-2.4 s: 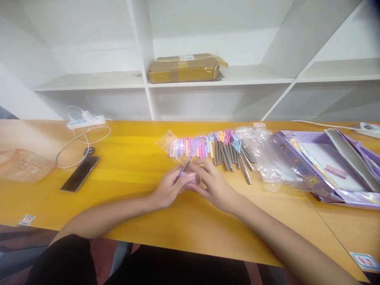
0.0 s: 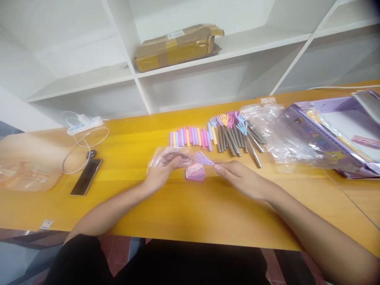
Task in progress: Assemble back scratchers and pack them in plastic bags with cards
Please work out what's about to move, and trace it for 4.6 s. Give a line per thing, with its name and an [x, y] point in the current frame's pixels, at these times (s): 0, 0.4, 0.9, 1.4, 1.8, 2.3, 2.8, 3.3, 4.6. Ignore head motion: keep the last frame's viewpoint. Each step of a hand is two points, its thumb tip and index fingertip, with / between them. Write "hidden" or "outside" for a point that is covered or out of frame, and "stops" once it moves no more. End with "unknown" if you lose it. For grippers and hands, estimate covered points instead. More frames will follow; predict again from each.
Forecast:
purple back scratcher: [215, 165] [215, 167] [212, 172] [214, 174] [210, 177] [209, 175] [205, 176] [199, 174] [184, 156]
clear plastic bag: [177, 163] [177, 161] [175, 167] [172, 167] [173, 169] [171, 167] [177, 166] [179, 161] [169, 146]
right hand: [214, 166]/[211, 178] [213, 172]/[214, 183] [211, 178]/[214, 187] [212, 178]/[214, 188] [209, 178]/[218, 189] [208, 177]/[219, 189] [204, 178]/[207, 181] [202, 177]/[197, 169] [211, 179]/[204, 171]

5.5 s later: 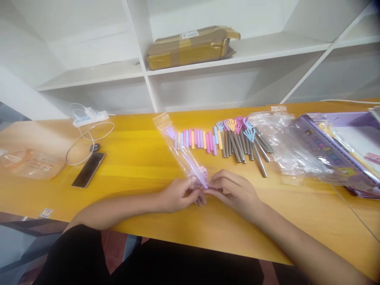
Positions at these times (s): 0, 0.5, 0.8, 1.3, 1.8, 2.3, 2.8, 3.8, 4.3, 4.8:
purple back scratcher: [188, 159] [189, 157] [190, 155] [204, 151] [195, 159] [190, 160] [190, 157] [194, 160] [194, 155] [198, 158]
clear plastic bag: [181, 150] [183, 149] [184, 146] [202, 139] [191, 151] [189, 160] [188, 153] [191, 151] [191, 148] [196, 149]
left hand: [203, 192]/[204, 195] [201, 195]/[205, 196] [200, 199]/[204, 200] [198, 199]/[204, 194] [197, 175]/[198, 176] [196, 172]/[195, 169] [198, 177]/[196, 167] [203, 194]/[203, 170] [201, 190]/[203, 169] [202, 190]/[206, 173]
right hand: [207, 191]/[209, 189] [208, 189]/[213, 193] [208, 193]/[211, 197] [210, 201]/[201, 194] [206, 200]/[200, 197] [213, 200]/[202, 189] [207, 198]/[202, 197] [206, 187]/[202, 182] [201, 191]/[202, 193] [205, 186]/[208, 200]

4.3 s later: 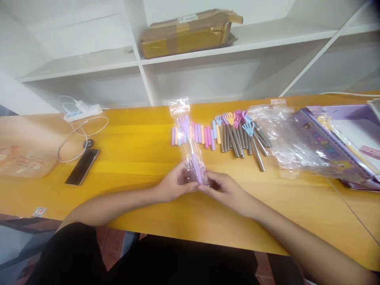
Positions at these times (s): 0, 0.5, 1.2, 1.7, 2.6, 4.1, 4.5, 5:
purple back scratcher: [192, 150] [196, 153] [199, 150] [195, 155] [195, 160] [202, 168] [199, 177] [191, 198]
clear plastic bag: [189, 142] [193, 144] [198, 142] [193, 147] [194, 153] [202, 160] [199, 172] [190, 193]
left hand: [199, 186]/[201, 164] [200, 186]/[204, 168] [201, 189]/[200, 178] [202, 190]/[197, 192] [197, 190]/[200, 192] [196, 202]/[192, 204] [182, 157]/[178, 156] [185, 154]/[180, 145]
right hand: [199, 187]/[199, 189] [203, 182]/[205, 195] [203, 186]/[201, 191] [203, 188]/[199, 193] [203, 186]/[197, 195] [204, 180]/[199, 181] [198, 186]/[196, 187] [200, 176]/[199, 178]

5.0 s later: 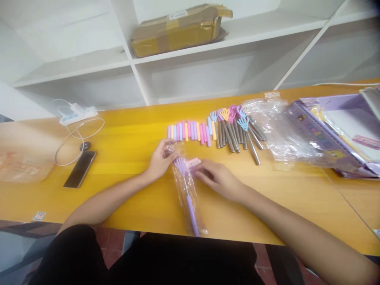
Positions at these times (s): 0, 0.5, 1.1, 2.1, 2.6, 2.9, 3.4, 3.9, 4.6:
purple back scratcher: [188, 196] [188, 205] [190, 210] [191, 212] [191, 212] [192, 213] [193, 213] [193, 213] [194, 209]
clear plastic bag: [186, 190] [188, 203] [190, 206] [191, 208] [191, 207] stops
pink label card: [193, 164] [194, 163] [202, 156] [191, 167] [199, 154] [200, 150] [201, 148] [206, 143] [197, 152]
left hand: [180, 152]/[175, 143] [185, 160]/[184, 153] [185, 161]/[186, 157] [187, 166]/[190, 159] [189, 174]/[189, 152] [190, 174]/[195, 158] [190, 174]/[195, 153] [190, 174]/[196, 154] [174, 156]/[191, 152]
right hand: [196, 174]/[196, 176] [198, 163]/[195, 159] [204, 155]/[206, 158] [200, 168]/[200, 173] [202, 157]/[208, 159] [203, 153]/[208, 152] [207, 150]/[210, 150] [211, 147]/[214, 148] [204, 154]/[206, 153]

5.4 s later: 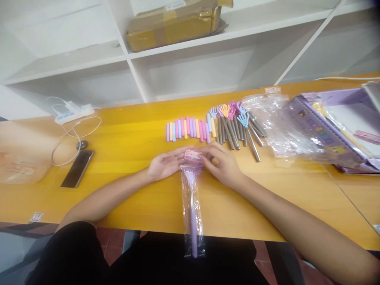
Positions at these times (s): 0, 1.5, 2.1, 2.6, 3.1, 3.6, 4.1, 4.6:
purple back scratcher: [193, 209] [187, 209] [187, 212] stops
clear plastic bag: [193, 205] [187, 206] [187, 208] stops
pink label card: [193, 155] [191, 162] [190, 161] [190, 161] [188, 161] [189, 162] stops
left hand: [174, 153]/[192, 148] [178, 153]/[196, 147] [188, 168]/[195, 158] [189, 167]/[193, 160] [190, 166]/[190, 162] [190, 168]/[191, 163] [189, 168]/[192, 162] [187, 172]/[192, 163]
right hand: [202, 157]/[194, 151] [199, 158]/[201, 146] [200, 165]/[195, 164] [199, 172]/[192, 170] [189, 166]/[194, 165] [191, 168]/[198, 171] [194, 169]/[199, 171] [197, 170]/[200, 170]

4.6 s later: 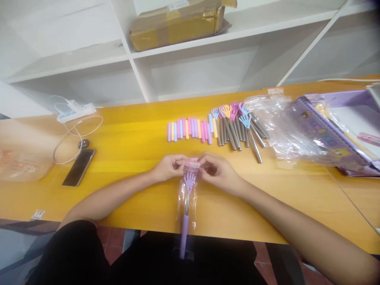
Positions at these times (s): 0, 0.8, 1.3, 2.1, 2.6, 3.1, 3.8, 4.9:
purple back scratcher: [186, 214] [193, 204] [254, 170] [334, 126] hidden hidden hidden hidden
clear plastic bag: [186, 210] [195, 200] [248, 168] [327, 119] [329, 124] stops
pink label card: [192, 165] [201, 157] [246, 132] [310, 96] stops
left hand: [188, 172]/[193, 163] [170, 147]/[187, 155] [178, 151]/[188, 160] [179, 154]/[190, 160] [180, 154]/[190, 161] [181, 155]/[191, 162] [163, 141]/[165, 145] [168, 139]/[170, 137]
right hand: [198, 170]/[201, 171] [185, 213]/[185, 212] unknown

